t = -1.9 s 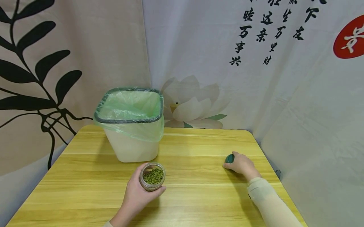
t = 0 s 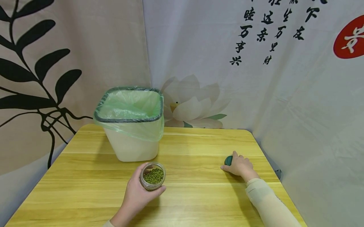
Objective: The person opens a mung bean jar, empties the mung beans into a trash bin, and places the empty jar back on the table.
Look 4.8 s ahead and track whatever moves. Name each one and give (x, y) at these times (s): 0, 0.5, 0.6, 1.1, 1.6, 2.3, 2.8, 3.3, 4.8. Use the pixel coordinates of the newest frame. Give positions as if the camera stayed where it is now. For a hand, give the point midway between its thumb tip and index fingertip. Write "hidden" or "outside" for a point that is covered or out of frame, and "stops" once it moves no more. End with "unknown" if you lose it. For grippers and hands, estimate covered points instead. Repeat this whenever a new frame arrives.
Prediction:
clear glass jar: (152, 177) (152, 176) (152, 176) (151, 176) (151, 176) (150, 177) (149, 176) (148, 175) (139, 172)
left hand: (155, 174) (155, 175) (155, 174) (155, 175) (154, 175) (154, 175) (152, 174) (151, 174) (142, 170)
right hand: (225, 159) (225, 158) (225, 157) (226, 147) (225, 138) (211, 133) (188, 125) (170, 118) (151, 123)

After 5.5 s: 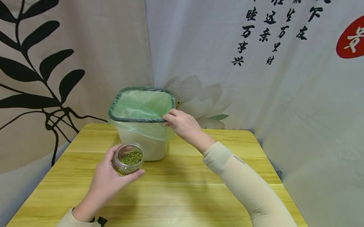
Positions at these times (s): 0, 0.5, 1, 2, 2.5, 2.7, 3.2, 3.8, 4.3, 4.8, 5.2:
clear glass jar: (128, 159) (115, 125) (111, 98) (124, 80) (127, 80) (128, 83) (131, 85) stops
left hand: (131, 156) (119, 126) (114, 101) (123, 81) (125, 81) (126, 83) (129, 87) stops

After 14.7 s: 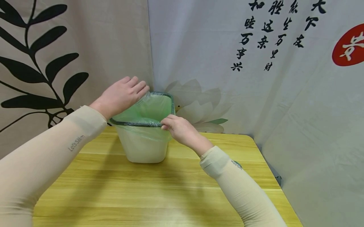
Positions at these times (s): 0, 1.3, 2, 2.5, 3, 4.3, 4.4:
clear glass jar: (142, 96) hidden hidden (142, 106) stops
left hand: (137, 91) (144, 102) (145, 104) (142, 99) (139, 97) (137, 105) (137, 105)

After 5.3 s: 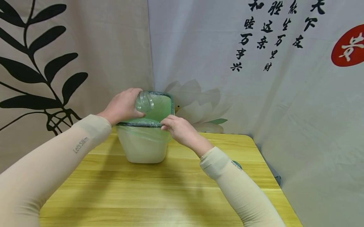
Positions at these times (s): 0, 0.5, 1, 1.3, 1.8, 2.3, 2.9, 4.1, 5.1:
clear glass jar: (143, 102) (142, 100) (140, 98) (137, 97) (133, 95) (131, 95) (131, 94) (123, 97) (116, 108)
left hand: (140, 103) (141, 101) (138, 97) (136, 97) (133, 97) (131, 97) (132, 95) (126, 98) (121, 109)
right hand: (158, 128) (158, 128) (158, 128) (158, 127) (158, 126) (155, 124) (169, 124) (209, 144) (218, 160)

